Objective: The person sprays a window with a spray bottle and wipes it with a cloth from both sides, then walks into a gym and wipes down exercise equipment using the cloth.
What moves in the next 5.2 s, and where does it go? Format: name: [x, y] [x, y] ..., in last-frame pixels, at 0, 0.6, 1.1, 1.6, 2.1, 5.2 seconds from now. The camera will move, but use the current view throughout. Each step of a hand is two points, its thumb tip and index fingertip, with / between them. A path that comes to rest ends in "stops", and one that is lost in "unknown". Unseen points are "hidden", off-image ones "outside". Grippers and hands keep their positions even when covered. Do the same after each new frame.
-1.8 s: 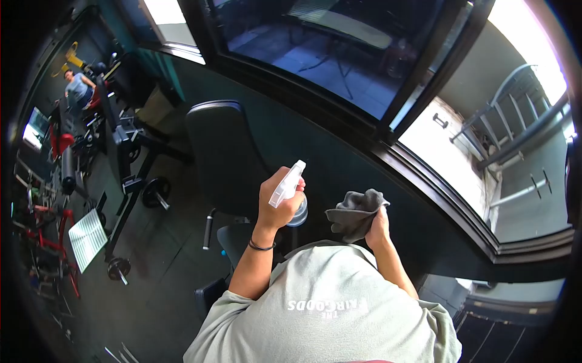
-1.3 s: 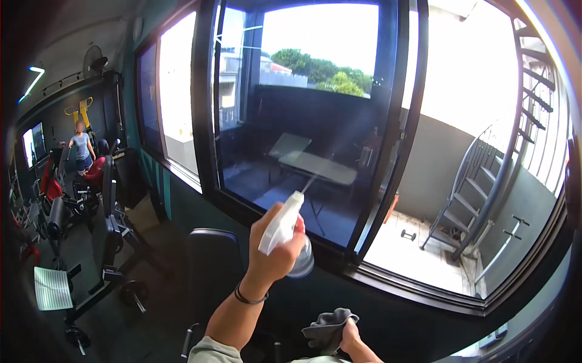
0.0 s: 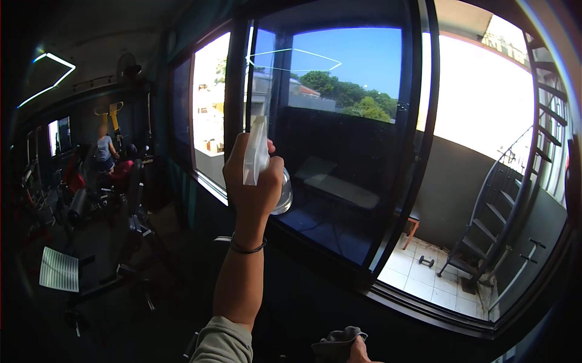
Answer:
clear spray bottle with white trigger: [264, 165] [317, 176] [272, 210] [244, 212] [245, 206] hidden
gray cleaning cloth: [336, 346] [347, 340] [384, 207] [365, 75] [319, 76] [248, 66]
left hand: [271, 159]/[266, 145] [331, 174]/[332, 143] [280, 205]/[280, 186] [249, 209]/[243, 201] [246, 201]/[242, 197] [240, 227]/[234, 227]
right hand: [345, 328]/[332, 330] [355, 325]/[345, 326] [374, 182]/[382, 167] [367, 50]/[376, 31] [309, 60]/[305, 42] [247, 50]/[247, 42]

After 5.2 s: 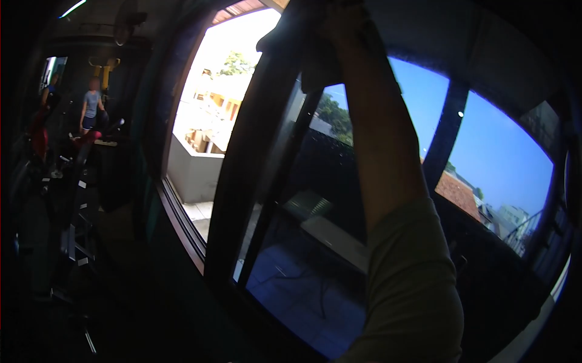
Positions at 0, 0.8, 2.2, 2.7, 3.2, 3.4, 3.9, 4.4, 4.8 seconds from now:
gray cleaning cloth: [314, 41] [544, 246] [492, 284] [465, 315] [274, 237] [287, 274] [460, 362] [410, 357] [274, 269]

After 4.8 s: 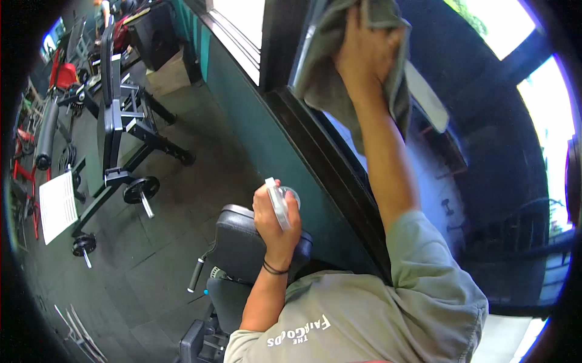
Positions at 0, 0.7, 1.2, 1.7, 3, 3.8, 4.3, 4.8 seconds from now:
clear spray bottle with white trigger: [280, 201] [282, 201] [284, 204] [286, 203] outside outside outside hidden
gray cleaning cloth: [346, 68] [421, 197] [408, 274] [350, 184] outside outside outside hidden
left hand: [286, 193]/[276, 184] [288, 193]/[278, 185] [291, 195]/[278, 188] [292, 196]/[284, 187] outside outside outside unknown
right hand: [353, 35]/[358, 7] [428, 195]/[449, 175] [412, 268]/[422, 261] [347, 174]/[347, 154] outside outside outside unknown

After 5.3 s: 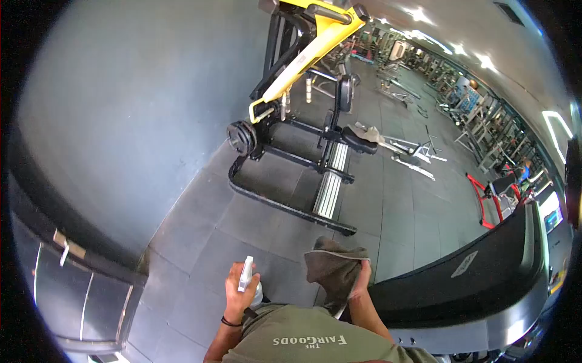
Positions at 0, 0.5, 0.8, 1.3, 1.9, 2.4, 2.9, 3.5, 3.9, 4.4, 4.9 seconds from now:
clear spray bottle with white trigger: [248, 279] [250, 121] [272, 59] [283, 41] [285, 43] [264, 69] [234, 92] [238, 100] [253, 102] [258, 103] [268, 101]
gray cleaning cloth: [334, 270] [313, 209] [310, 152] [303, 116] [283, 120] [271, 109] [253, 100] [305, 62] [330, 43] [356, 43] [345, 51]
left hand: [257, 277]/[251, 269] [260, 123]/[259, 114] [274, 63]/[278, 54] [285, 43]/[288, 38] [286, 44]/[288, 39] [264, 71]/[264, 68] [235, 93]/[236, 91] [241, 100]/[242, 98] [255, 102]/[258, 99] [260, 103]/[262, 101] [271, 101]/[273, 100]
right hand: [363, 256]/[339, 250] [341, 192]/[326, 188] [333, 143]/[322, 139] [326, 108]/[313, 106] [303, 115]/[299, 113] [290, 104]/[284, 102] [270, 93]/[261, 93] [305, 58]/[319, 58] [324, 41]/[333, 35] [353, 32]/[359, 27] [353, 39]/[360, 33]

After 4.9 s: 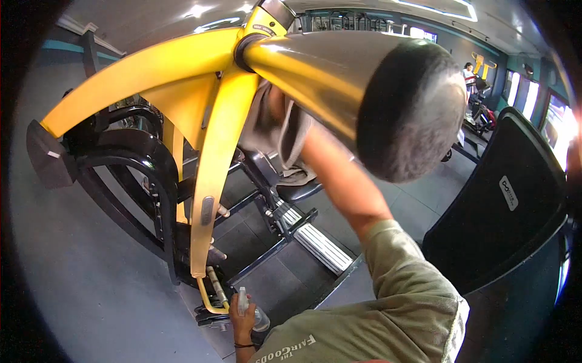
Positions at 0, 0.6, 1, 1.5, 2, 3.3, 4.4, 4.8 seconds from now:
clear spray bottle with white trigger: [249, 309] [223, 314] [201, 324] [199, 330] [194, 332] [205, 329] stops
gray cleaning cloth: [275, 127] [236, 108] [151, 109] [99, 144] [229, 152] [206, 164] [208, 155] [216, 171]
left hand: [251, 305]/[247, 299] [227, 311]/[222, 306] [205, 323]/[200, 316] [203, 328]/[201, 322] [198, 333]/[196, 327] [208, 327]/[206, 320] [214, 323]/[212, 317] [211, 323]/[209, 316]
right hand: [268, 88]/[276, 65] [218, 88]/[220, 60] [134, 86]/[120, 66] [74, 124]/[63, 100] [231, 132]/[227, 106] [210, 132]/[201, 103] [211, 125]/[206, 97] [217, 182]/[225, 148]

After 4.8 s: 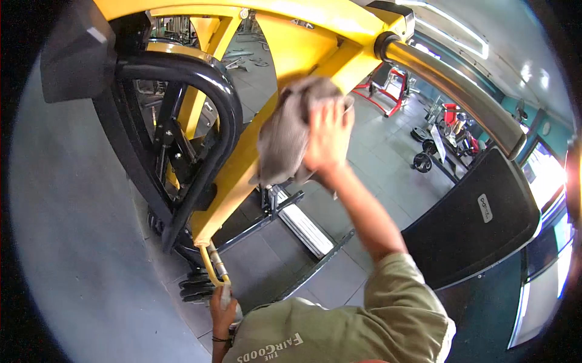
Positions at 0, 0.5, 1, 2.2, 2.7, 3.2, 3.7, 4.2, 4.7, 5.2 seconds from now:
clear spray bottle with white trigger: [228, 302] [231, 302] [233, 316] [144, 305] [140, 303] [140, 297] [141, 298] [141, 300] [136, 307] [129, 315]
gray cleaning cloth: [296, 129] [336, 107] [237, 232] [226, 295] [197, 247] [201, 235] [197, 136] [203, 182] [206, 168] [168, 223]
left hand: [232, 299]/[230, 291] [234, 298]/[229, 288] [235, 312]/[230, 306] [147, 306]/[147, 300] [142, 302]/[143, 296] [143, 296]/[143, 290] [145, 296]/[143, 290] [144, 298]/[142, 291] [138, 304]/[134, 297] [131, 310]/[125, 304]
right hand: [295, 140]/[312, 109] [322, 92]/[333, 82] [218, 236]/[216, 228] [228, 291]/[230, 291] [190, 236]/[202, 220] [196, 222]/[208, 214] [213, 98]/[223, 66] [218, 151]/[250, 138] [205, 150]/[213, 125] [159, 201]/[179, 180]

